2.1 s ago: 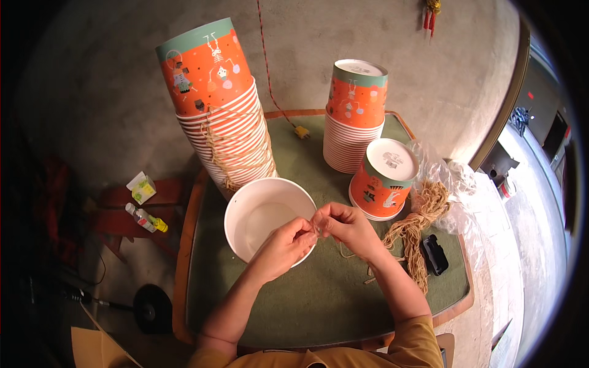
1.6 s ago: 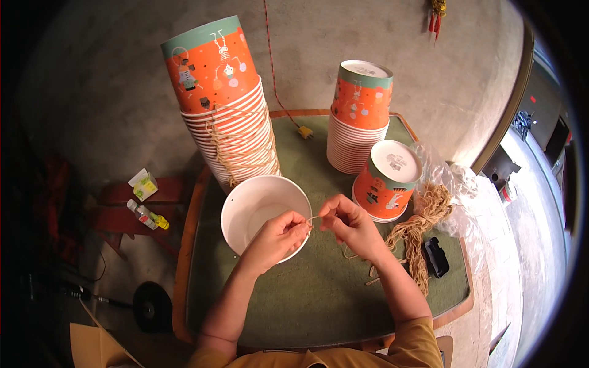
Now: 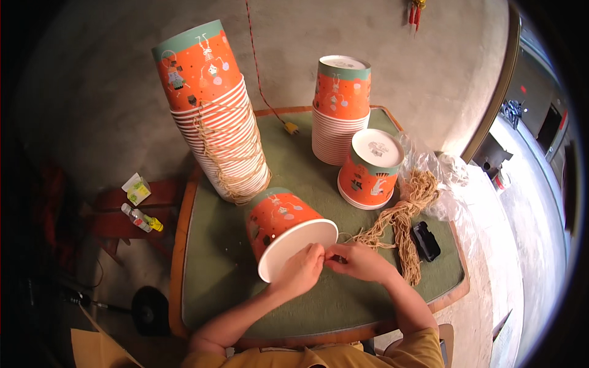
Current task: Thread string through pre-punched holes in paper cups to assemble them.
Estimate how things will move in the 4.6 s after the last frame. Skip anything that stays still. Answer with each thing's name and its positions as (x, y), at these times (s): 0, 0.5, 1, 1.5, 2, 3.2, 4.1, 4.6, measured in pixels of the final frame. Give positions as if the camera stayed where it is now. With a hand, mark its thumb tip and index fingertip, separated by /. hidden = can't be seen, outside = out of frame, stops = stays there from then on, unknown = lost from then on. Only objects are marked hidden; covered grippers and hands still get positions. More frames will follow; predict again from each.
orange Halloween paper cup: (285, 231) (280, 228) (282, 227) (294, 221) (296, 218) (298, 213) (295, 216) (293, 216)
piece of tan twine: (329, 248) (332, 238) (331, 240) hidden hidden (326, 236) (327, 235) (325, 240)
left hand: (322, 257)/(319, 254) (311, 253)/(310, 249) (315, 248)/(311, 245) (319, 252)/(318, 240) (320, 253)/(319, 246) (323, 240)/(325, 242) (320, 246)/(320, 237) (319, 244)/(314, 239)
right hand: (330, 267)/(329, 261) (332, 258)/(329, 247) (326, 258)/(324, 250) (319, 249)/(315, 242) (325, 251)/(320, 245) (331, 249)/(332, 243) stops

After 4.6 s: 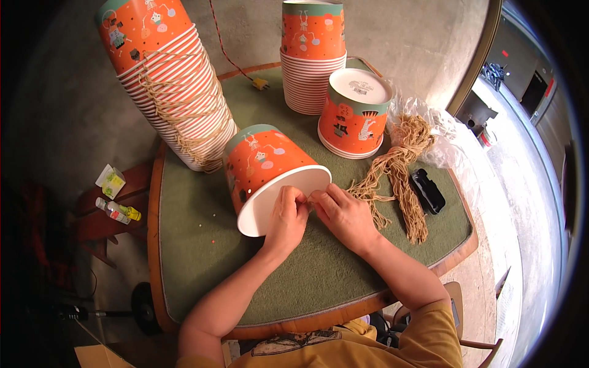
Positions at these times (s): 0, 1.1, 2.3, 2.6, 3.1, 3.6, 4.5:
piece of tan twine: (311, 199) (309, 198) (311, 205) (311, 200) (312, 204) (316, 212) (309, 200)
right hand: (319, 207)/(318, 197) (318, 210)/(321, 204) (321, 215)/(319, 206) (318, 216)/(319, 209) (319, 211)/(322, 204) (327, 222)/(328, 213) (311, 213)/(314, 203)

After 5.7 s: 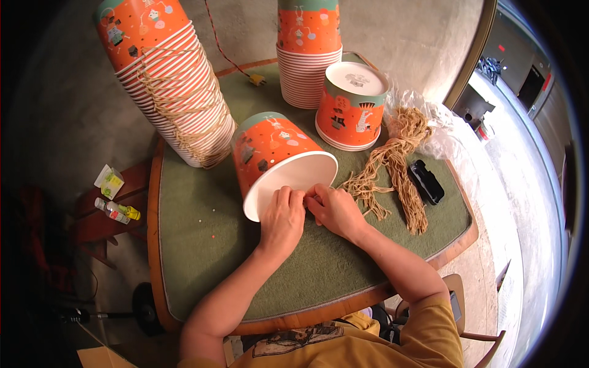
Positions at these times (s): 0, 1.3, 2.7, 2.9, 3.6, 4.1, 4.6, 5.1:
piece of tan twine: (306, 197) (301, 202) (302, 205) (300, 205) (299, 206) (299, 207) (303, 208) (303, 212)
left hand: (300, 204)/(300, 196) (296, 200)/(294, 196) (295, 207)/(295, 203) (295, 209)/(293, 204) (297, 210)/(294, 205) (293, 213)/(291, 205) stops
right hand: (309, 200)/(313, 202) (307, 204)/(309, 205) (307, 205)/(308, 207) (306, 206)/(307, 209) (306, 207)/(306, 207) (306, 207)/(306, 206) (309, 212)/(317, 205) (308, 221)/(318, 213)

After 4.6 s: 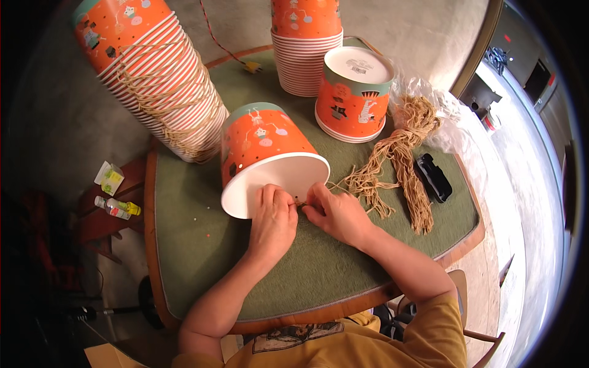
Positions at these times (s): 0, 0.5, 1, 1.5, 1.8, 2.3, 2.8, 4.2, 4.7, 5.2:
orange Halloween paper cup: (270, 156) (267, 159) (264, 159) (259, 161) (261, 161) (265, 163) (268, 164) (252, 133) stops
piece of tan twine: (302, 204) (302, 208) (301, 210) (301, 209) (299, 204) (300, 206) (302, 207) (284, 160) (276, 174) (276, 175)
left hand: (290, 206)/(288, 201) (291, 207)/(286, 203) (289, 208)/(284, 205) (287, 203)/(280, 197) (287, 199)/(282, 195) (289, 204)/(287, 197) (291, 205)/(289, 197) (274, 177)/(266, 166) (269, 188)/(260, 170) (272, 184)/(261, 170)
right hand: (308, 209)/(316, 201) (307, 218)/(317, 209) (307, 217)/(319, 211) (306, 219)/(319, 212) (311, 217)/(313, 210) (312, 223)/(305, 213) (312, 223)/(304, 214) (296, 160)/(291, 147) (286, 180)/(279, 169) (285, 174)/(277, 167)

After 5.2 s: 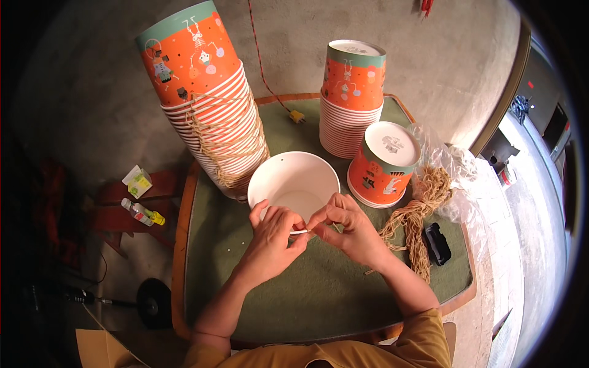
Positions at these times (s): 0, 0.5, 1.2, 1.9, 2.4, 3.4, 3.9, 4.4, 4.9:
orange Halloween paper cup: (294, 192) (292, 192) (293, 193) (294, 192) (291, 194) (287, 198) (284, 202) (281, 208) (279, 213)
piece of tan twine: (310, 232) (310, 231) (312, 223) (322, 225) (341, 225) (307, 220) (296, 236) (292, 243) (290, 249)
left hand: (305, 237)/(299, 226) (299, 235)/(302, 223) (297, 228)/(299, 220) (306, 230)/(302, 223) (281, 227)/(284, 222) (266, 207)/(268, 203) (258, 208)/(255, 202) (274, 215)/(267, 198) (280, 219)/(275, 200)
right hand: (318, 233)/(313, 227) (321, 237)/(313, 231) (327, 230)/(313, 228) (337, 235)/(337, 226) (379, 212)/(378, 222) (340, 222)/(337, 214) (323, 238)/(326, 230) (318, 248)/(315, 240) (313, 259)/(310, 251)

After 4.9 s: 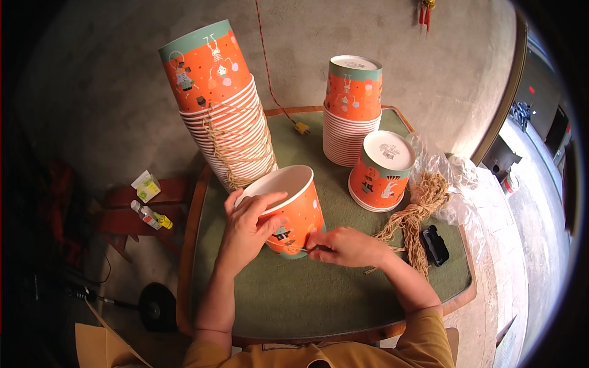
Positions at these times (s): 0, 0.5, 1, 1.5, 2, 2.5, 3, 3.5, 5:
orange Halloween paper cup: (284, 211) (298, 212) (296, 215) (283, 216) (305, 218) (300, 227) (297, 231) (287, 232) (297, 224)
piece of tan twine: (294, 247) (313, 255) (323, 209) (309, 197) (321, 195) (329, 186) (337, 190) (339, 199) hidden
left hand: (285, 217)/(281, 199) (310, 254)/(308, 218) (291, 230)/(278, 232) (320, 264)/(311, 227) (301, 235)/(296, 227) (285, 223)/(284, 221) (266, 216)/(265, 220) (248, 207)/(254, 206) (258, 194)/(267, 194)
right hand: (316, 257)/(313, 250) (323, 257)/(312, 248) (380, 189)/(368, 186) (356, 194)/(353, 192) (365, 185)/(362, 184) (387, 172)/(382, 173) (400, 173)/(395, 172) (362, 195)/(357, 191) (326, 224)/(328, 197)

